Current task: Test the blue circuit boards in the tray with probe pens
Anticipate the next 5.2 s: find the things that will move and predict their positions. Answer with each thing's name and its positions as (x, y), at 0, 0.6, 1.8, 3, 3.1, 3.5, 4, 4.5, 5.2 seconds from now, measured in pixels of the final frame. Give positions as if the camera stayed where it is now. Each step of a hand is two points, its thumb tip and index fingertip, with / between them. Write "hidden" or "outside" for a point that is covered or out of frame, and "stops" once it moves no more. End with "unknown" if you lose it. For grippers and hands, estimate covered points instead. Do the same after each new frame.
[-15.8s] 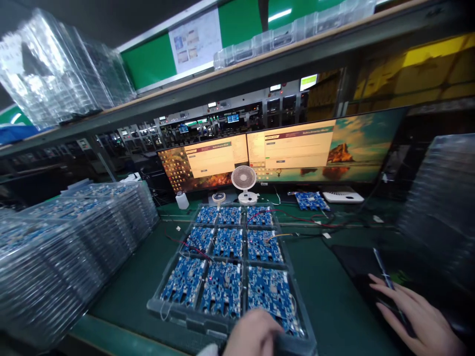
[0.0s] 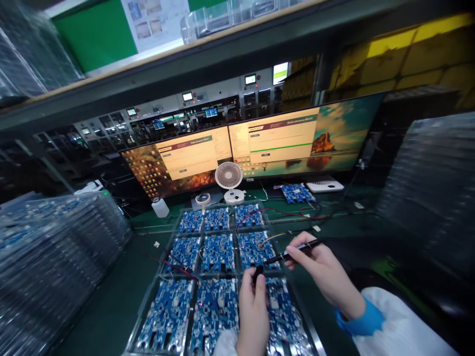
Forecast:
black marker pen: (288, 255) (325, 294) (354, 290) (353, 284) (353, 284) (361, 283) (372, 285) (374, 286) (355, 309)
yellow-tipped test probe cable: (273, 237) (273, 237) (273, 237) (282, 262) (286, 276) (286, 280) (286, 282) (290, 287) (295, 287)
red and black power lead: (256, 212) (256, 212) (267, 226) (344, 307) (344, 307) (344, 307) (344, 307) (344, 307) outside
right hand: (287, 244)/(291, 249) (321, 294)/(324, 299) (354, 283)/(348, 287) (348, 284)/(330, 277) (346, 285)/(330, 278) (353, 282)/(340, 277) (362, 283)/(348, 277) (364, 283)/(349, 277) (341, 318)/(333, 313)

